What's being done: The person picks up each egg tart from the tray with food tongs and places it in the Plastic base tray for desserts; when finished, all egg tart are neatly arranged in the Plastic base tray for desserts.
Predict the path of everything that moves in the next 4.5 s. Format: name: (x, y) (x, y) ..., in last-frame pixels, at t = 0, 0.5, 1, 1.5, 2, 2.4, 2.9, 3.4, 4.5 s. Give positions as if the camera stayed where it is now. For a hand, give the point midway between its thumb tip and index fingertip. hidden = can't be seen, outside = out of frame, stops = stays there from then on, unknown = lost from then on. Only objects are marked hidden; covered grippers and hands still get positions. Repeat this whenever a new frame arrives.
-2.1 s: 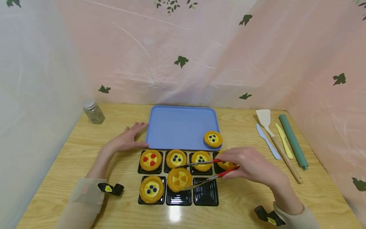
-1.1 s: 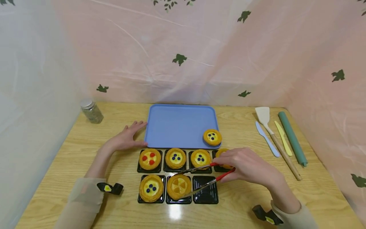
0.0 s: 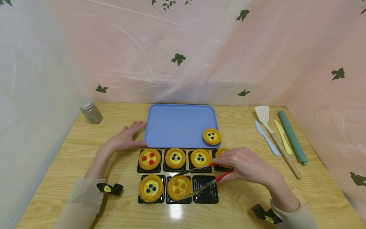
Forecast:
red-handled metal tongs: (210, 174) (210, 174) (211, 174) (211, 174) (211, 175) (215, 166) (235, 145) (242, 139) (242, 139)
right hand: (215, 175) (215, 175) (215, 175) (216, 175) (217, 175) (220, 167) (238, 149) (246, 144) (247, 145)

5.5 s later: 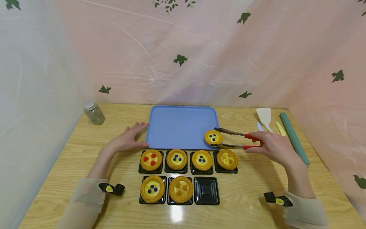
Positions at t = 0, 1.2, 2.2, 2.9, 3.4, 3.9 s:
red-handled metal tongs: (242, 141) (241, 141) (241, 140) (242, 139) (243, 148) (241, 167)
blueberry egg tart: (213, 138) (213, 138) (213, 138) (213, 136) (210, 147) (208, 176)
right hand: (247, 145) (246, 144) (246, 144) (247, 143) (248, 150) (246, 167)

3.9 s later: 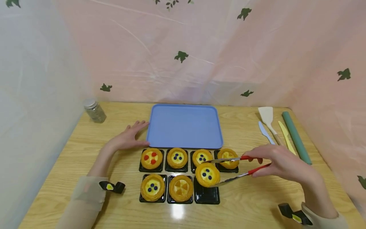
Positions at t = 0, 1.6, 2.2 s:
red-handled metal tongs: (242, 167) (239, 174) hidden
blueberry egg tart: (208, 175) (208, 187) hidden
right hand: (247, 167) (244, 175) unknown

